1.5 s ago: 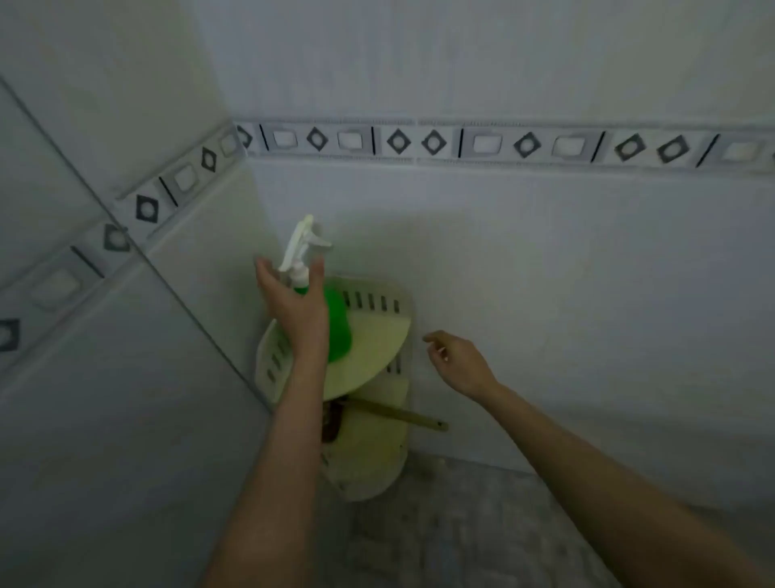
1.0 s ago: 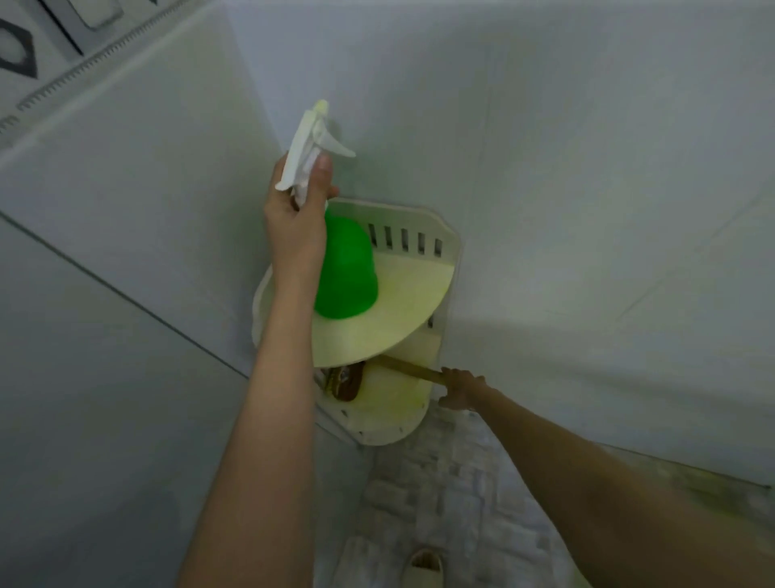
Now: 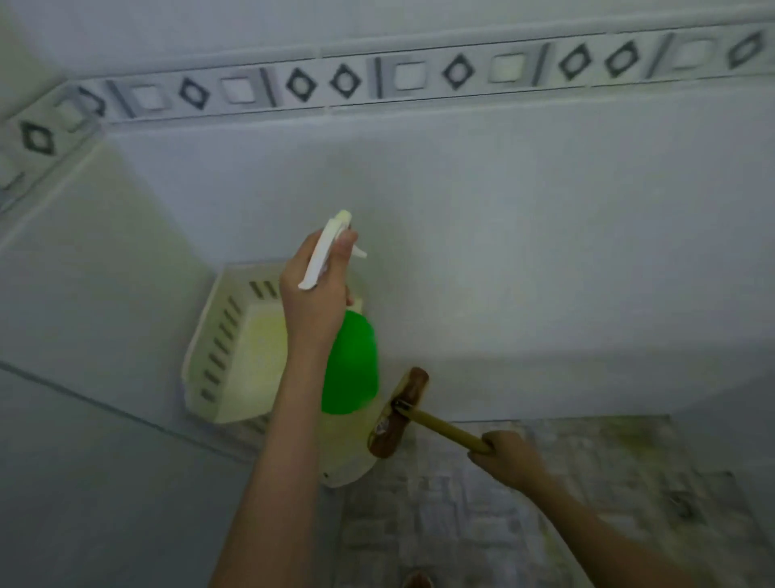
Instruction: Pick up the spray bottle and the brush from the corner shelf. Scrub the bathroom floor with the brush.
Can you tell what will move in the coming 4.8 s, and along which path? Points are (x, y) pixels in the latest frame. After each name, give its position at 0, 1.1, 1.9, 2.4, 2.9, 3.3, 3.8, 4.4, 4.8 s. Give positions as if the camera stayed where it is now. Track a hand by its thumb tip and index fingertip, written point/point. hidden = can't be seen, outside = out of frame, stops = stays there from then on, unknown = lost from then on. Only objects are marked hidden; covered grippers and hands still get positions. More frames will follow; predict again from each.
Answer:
green spray bottle: (349, 347) (691, 569) (597, 565) (593, 561) (585, 547) (584, 547) (625, 569) outside (658, 583)
wooden-handled scrub brush: (412, 415) outside outside outside outside outside outside outside outside
left hand: (342, 233)/(350, 228) outside outside outside outside/(653, 586) outside outside outside outside
right hand: (469, 452)/(486, 462) outside outside outside outside outside outside outside outside

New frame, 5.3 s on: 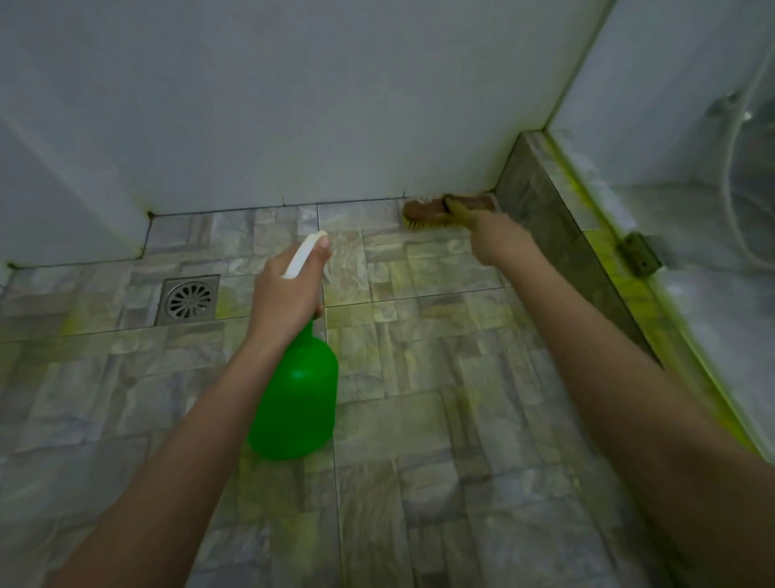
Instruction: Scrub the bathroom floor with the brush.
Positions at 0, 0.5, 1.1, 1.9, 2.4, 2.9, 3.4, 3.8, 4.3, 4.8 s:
green spray bottle: (299, 379) (284, 403) (253, 421) (175, 461) (111, 513) (88, 520) (50, 522) (45, 520) (29, 517) outside
wooden-handled scrub brush: (454, 211) (451, 229) (402, 215) (320, 251) (259, 252) (202, 303) (208, 264) (192, 248) (142, 264) (112, 264)
left hand: (319, 236)/(319, 269) (307, 246)/(319, 273) (258, 255)/(278, 280) (156, 284)/(190, 306) (124, 320)/(148, 368) (104, 331)/(124, 374) (14, 337)/(63, 364) (2, 334)/(53, 357) outside/(10, 353) outside
right hand: (489, 237)/(467, 224) (491, 237)/(480, 238) (431, 239)/(419, 227) (352, 259)/(343, 245) (297, 267)/(263, 245) (247, 289)/(226, 280) (241, 287)/(218, 248) (218, 277)/(201, 240) (179, 300)/(161, 271) (159, 286)/(134, 259)

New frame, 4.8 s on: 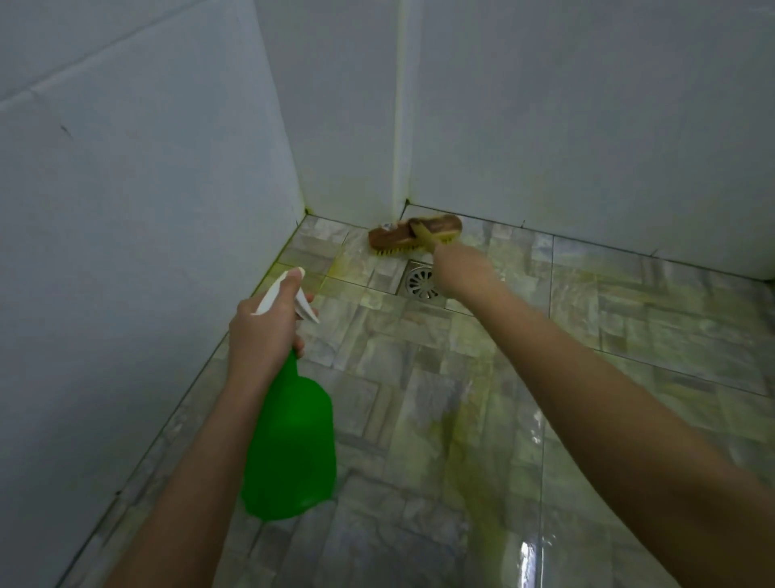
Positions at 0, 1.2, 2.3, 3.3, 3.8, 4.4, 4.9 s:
green spray bottle: (293, 428) (247, 447) (223, 459) (225, 448) (217, 457) (216, 458) (219, 467)
wooden-handled scrub brush: (420, 235) (300, 257) (327, 264) (270, 300) (284, 260) (331, 251) (343, 281)
left hand: (299, 261)/(303, 291) (243, 275)/(270, 301) (207, 293)/(238, 324) (195, 288)/(225, 321) (191, 292)/(224, 322) (192, 286)/(225, 313) (202, 291)/(235, 315)
right hand: (451, 265)/(432, 236) (349, 259)/(331, 251) (378, 253)/(366, 249) (342, 308)/(316, 291) (347, 271)/(327, 254) (381, 242)/(363, 236) (378, 259)/(377, 259)

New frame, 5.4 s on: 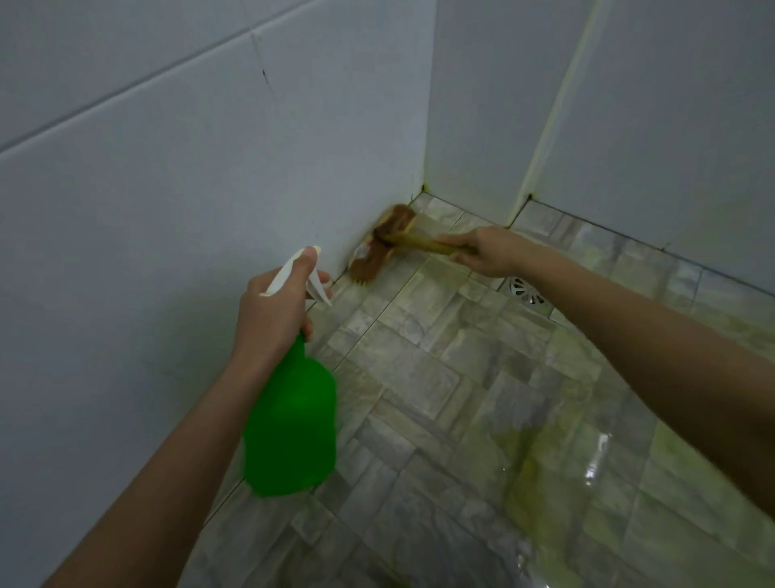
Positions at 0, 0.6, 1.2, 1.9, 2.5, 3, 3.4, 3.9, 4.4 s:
green spray bottle: (294, 407) (332, 428) (370, 479) (411, 546) (416, 563) (413, 559) (407, 557) outside outside
wooden-handled scrub brush: (390, 241) (456, 259) (518, 326) (628, 384) (643, 429) (626, 402) (606, 389) (728, 503) outside
left hand: (308, 240)/(333, 264) (362, 260)/(381, 290) (429, 299)/(442, 329) (512, 373)/(510, 416) (531, 397)/(525, 439) (522, 385)/(525, 428) (519, 384)/(516, 421) (649, 438)/(621, 474) outside/(751, 565)
right hand: (453, 255)/(435, 235) (509, 270)/(494, 260) (551, 370)/(540, 344) (663, 441)/(649, 416) (678, 501)/(656, 447) (661, 467)/(631, 397) (635, 458)/(615, 402) outside outside

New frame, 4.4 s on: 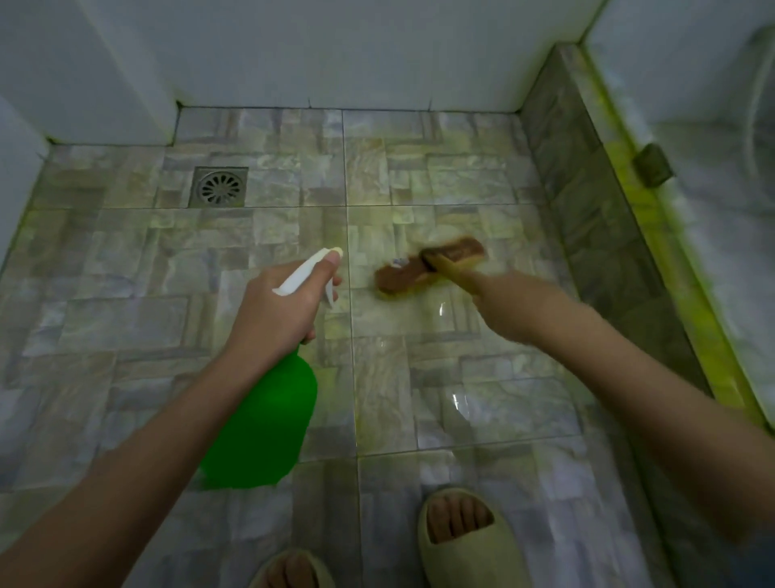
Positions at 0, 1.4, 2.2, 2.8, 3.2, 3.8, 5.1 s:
green spray bottle: (268, 406) (345, 369) (341, 379) (347, 381) (354, 376) (344, 371) (358, 333)
wooden-handled scrub brush: (437, 265) (535, 239) (519, 298) (522, 297) (486, 263) (507, 280) (527, 221)
left hand: (333, 245)/(343, 281) (415, 225)/(417, 267) (413, 227)/(422, 253) (423, 236)/(432, 266) (427, 236)/(436, 264) (416, 219)/(428, 247) (429, 192)/(428, 236)
right hand: (484, 292)/(435, 250) (572, 268)/(544, 233) (591, 339)/(559, 302) (579, 325)/(553, 297) (559, 296)/(534, 266) (563, 286)/(544, 269) (580, 231)/(575, 234)

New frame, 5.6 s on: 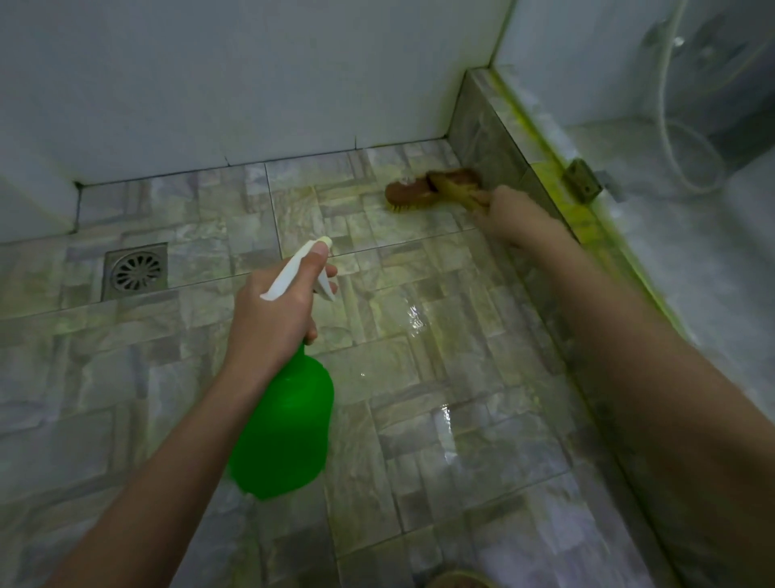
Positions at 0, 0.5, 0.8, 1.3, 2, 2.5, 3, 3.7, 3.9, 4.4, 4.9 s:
green spray bottle: (287, 409) (254, 397) (230, 399) (188, 433) (132, 534) outside outside outside outside outside outside
wooden-handled scrub brush: (441, 188) (403, 154) (358, 146) (328, 217) (339, 287) (308, 416) (182, 436) (164, 422) (180, 392) (195, 391) (134, 326)
left hand: (322, 233)/(349, 258) (269, 230)/(297, 251) (240, 224)/(268, 246) (188, 246)/(221, 263) (135, 322)/(172, 337) (47, 399)/(97, 417) outside outside outside outside outside/(20, 507)
right hand: (473, 213)/(478, 210) (437, 174)/(441, 178) (399, 165)/(405, 178) (374, 194)/(381, 200) (395, 277)/(393, 274) (370, 407)/(346, 388) (267, 437)/(241, 415) (242, 426)/(226, 409) (241, 379)/(241, 370) (245, 370)/(255, 363) (207, 328)/(194, 318)

